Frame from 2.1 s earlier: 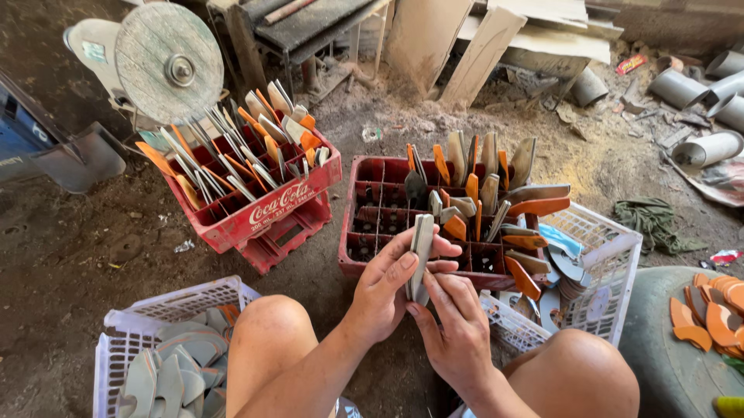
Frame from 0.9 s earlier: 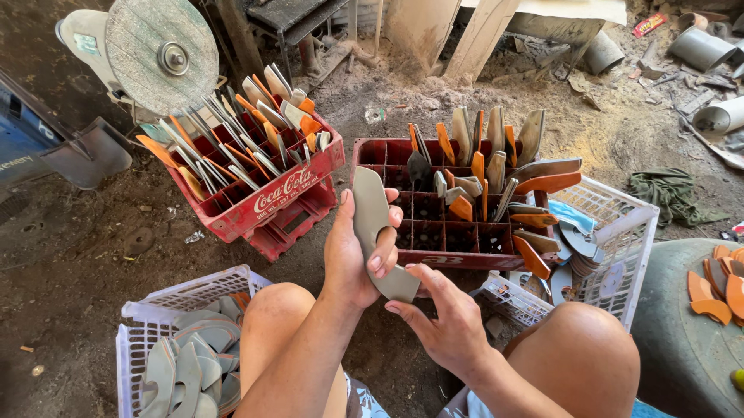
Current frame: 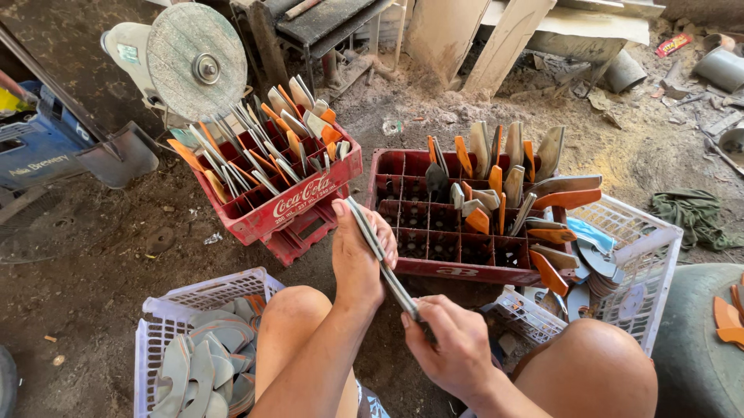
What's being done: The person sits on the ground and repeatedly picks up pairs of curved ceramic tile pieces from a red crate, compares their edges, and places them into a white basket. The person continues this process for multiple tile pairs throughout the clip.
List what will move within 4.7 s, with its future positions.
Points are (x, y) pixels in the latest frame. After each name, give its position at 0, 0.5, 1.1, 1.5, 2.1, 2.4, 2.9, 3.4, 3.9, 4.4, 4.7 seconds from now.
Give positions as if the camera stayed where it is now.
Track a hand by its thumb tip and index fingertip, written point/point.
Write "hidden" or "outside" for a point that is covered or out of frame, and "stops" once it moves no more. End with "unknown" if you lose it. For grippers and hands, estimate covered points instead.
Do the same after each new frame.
stack of gray curved tile pieces: (384, 265) (396, 276) (414, 270) (414, 276) (411, 277) (410, 283) (416, 292) (421, 292) (425, 300) (411, 298) (415, 297)
left hand: (333, 205)/(369, 232) (363, 214)/(400, 239) (385, 224)/(418, 229) (379, 220)/(416, 232) (355, 199)/(406, 235) (344, 212)/(399, 248) (360, 219)/(411, 258) (416, 231)/(426, 267) (405, 228)/(412, 273) (372, 222)/(411, 248) (381, 213)/(422, 223)
right hand: (405, 316)/(414, 312) (411, 290)/(386, 308) (418, 290)/(409, 291) (415, 298)/(407, 292) (414, 302)/(414, 300) (414, 310)/(416, 279) (450, 290)/(419, 319) (454, 284)/(427, 318) (463, 276)/(436, 322) (436, 314)/(403, 328) (441, 302)/(406, 319)

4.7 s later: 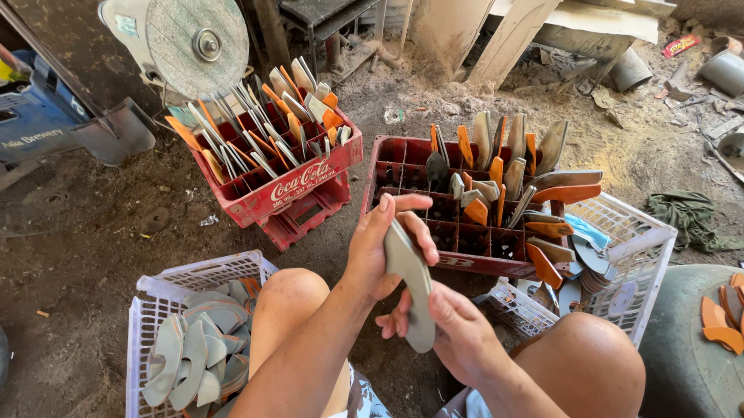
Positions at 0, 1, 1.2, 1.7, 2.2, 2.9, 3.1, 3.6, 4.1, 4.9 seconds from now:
stack of gray curved tile pieces: (413, 282) (422, 269) (422, 268) (418, 267) (426, 265) (423, 256) (425, 258) (436, 268) (411, 279) (400, 281)
left hand: (381, 196)/(423, 209) (399, 194)/(415, 215) (401, 197)/(416, 217) (427, 207)/(439, 199) (406, 202)/(428, 215) (417, 210)/(438, 220) (418, 210)/(443, 221) (423, 217)/(454, 225) (414, 197)/(411, 244) (400, 192)/(394, 226)
right hand: (439, 288)/(402, 304) (456, 298)/(404, 264) (449, 287)/(405, 264) (441, 274)/(411, 292) (450, 256)/(424, 293) (408, 289)/(414, 284) (409, 291)/(419, 277) (455, 269)/(429, 304) (424, 282)/(418, 309) (417, 276)/(420, 313)

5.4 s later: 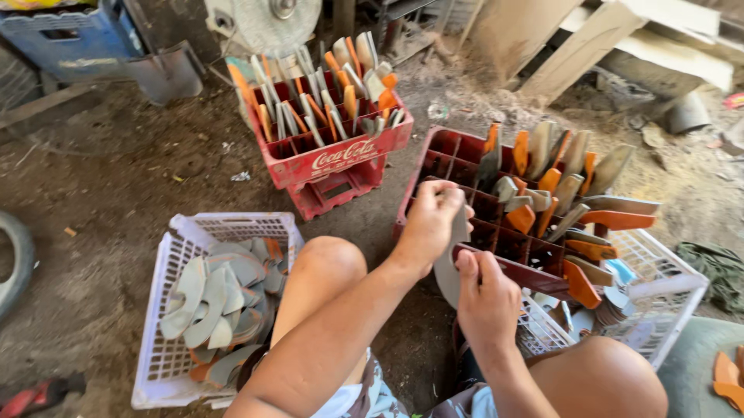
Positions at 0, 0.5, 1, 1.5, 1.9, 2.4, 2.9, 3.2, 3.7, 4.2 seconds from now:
stack of gray curved tile pieces: (450, 250) (444, 244) (448, 242) (441, 251) (454, 254) (472, 271) (470, 277) (478, 278) (490, 260) (485, 263)
left hand: (455, 187)/(456, 188) (427, 182)/(441, 195) (425, 186)/(438, 201) (421, 172)/(448, 186) (429, 167)/(468, 201) (450, 180)/(479, 237) (455, 190)/(482, 256) (437, 193)/(498, 220) (498, 223)/(509, 232) (494, 214)/(504, 237)
right hand: (467, 255)/(466, 261) (457, 296)/(471, 276) (464, 291)/(474, 272) (463, 280)/(445, 272) (466, 275)/(460, 272) (505, 271)/(461, 286) (489, 285)/(453, 297) (517, 294)/(455, 300) (503, 296)/(470, 289) (481, 295)/(464, 295)

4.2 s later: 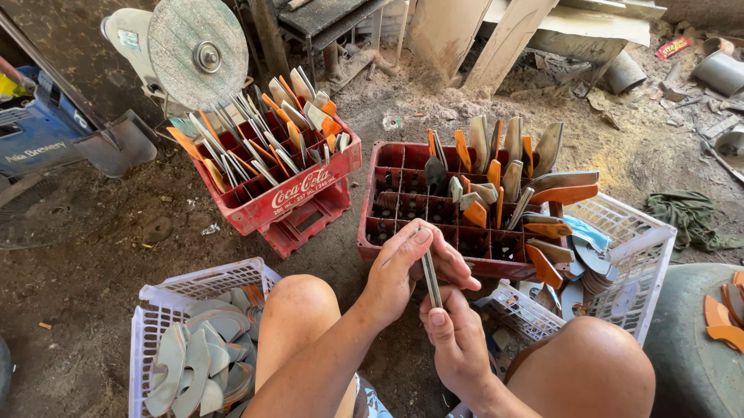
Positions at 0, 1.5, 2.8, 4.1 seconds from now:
stack of gray curved tile pieces: (430, 276) (219, 253) hidden hidden
left hand: (422, 230)/(438, 249) (235, 258)/(213, 237) (225, 329)/(166, 328) (418, 184)/(411, 180)
right hand: (436, 309)/(424, 311) (386, 322)/(397, 283) (437, 298)/(445, 283) (475, 200)/(482, 200)

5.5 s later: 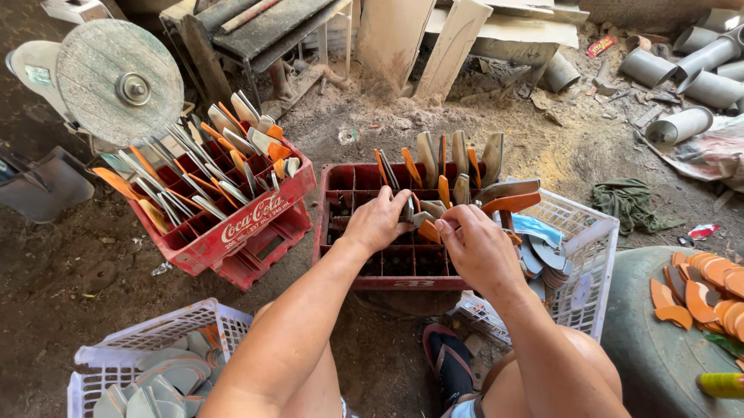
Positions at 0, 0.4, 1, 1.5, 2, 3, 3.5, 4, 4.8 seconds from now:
dark curved tile piece: (405, 212) (335, 240) (359, 270) (349, 267) (364, 245) (363, 222) (357, 214) (361, 219) (354, 217)
light gray notched tile pieces: hidden (379, 167) (375, 194) (395, 209) (397, 224) (395, 201) (396, 225) (397, 228) (406, 205)
pale gray curved tile piece: hidden hidden hidden hidden hidden hidden (352, 214) (353, 220) (330, 188)
wide gray tile piece: hidden (393, 171) (418, 204) (462, 159) stops
left hand: (411, 232)/(409, 197) (382, 175)/(365, 149) (378, 186)/(389, 188) (363, 178)/(369, 178) (312, 163)/(346, 152) (344, 170)/(341, 149) (342, 170)/(358, 140) (343, 175)/(364, 145) (333, 176)/(342, 163)
right hand: (439, 223)/(446, 222) (444, 219)/(453, 216) (407, 224)/(411, 206) (445, 209)/(432, 195) (410, 233)/(393, 242) (364, 272)/(384, 234) (372, 271)/(382, 233) (372, 278)/(384, 238) (366, 264)/(379, 226)

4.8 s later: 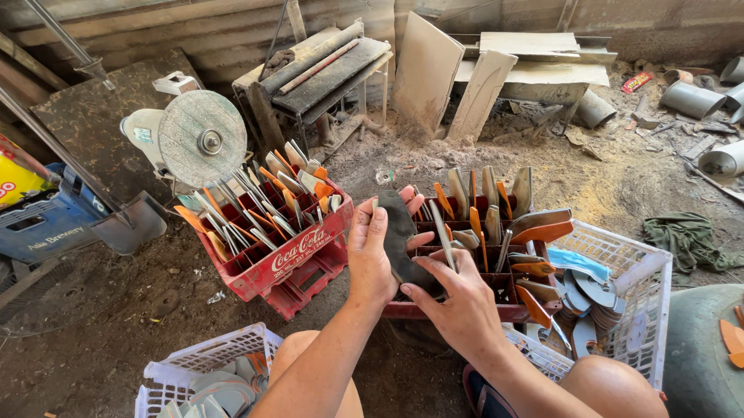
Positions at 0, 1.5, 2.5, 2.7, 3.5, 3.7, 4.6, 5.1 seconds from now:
dark curved tile piece: (399, 242) (409, 240) (385, 255) (386, 254) (382, 259) (381, 259) (366, 274) (365, 272)
light gray notched tile pieces: (443, 236) (438, 233) (426, 254) (426, 255) (425, 258) (424, 260) (433, 256) (425, 258)
pale gray curved tile piece: (375, 221) (388, 262) hidden hidden hidden hidden hidden hidden
left hand: (379, 210)/(386, 199) (351, 201)/(386, 195) (338, 202)/(374, 209) (348, 204)/(374, 209) (346, 203)/(364, 213) (345, 204)/(363, 214) (325, 202)/(336, 213) (323, 200)/(339, 212)
right hand: (407, 288)/(419, 254) (423, 284)/(431, 255) (411, 299)/(416, 265) (411, 300)/(415, 265) (404, 309)/(412, 269) (403, 307)/(412, 271) (412, 324)/(413, 267) (407, 320)/(407, 274)

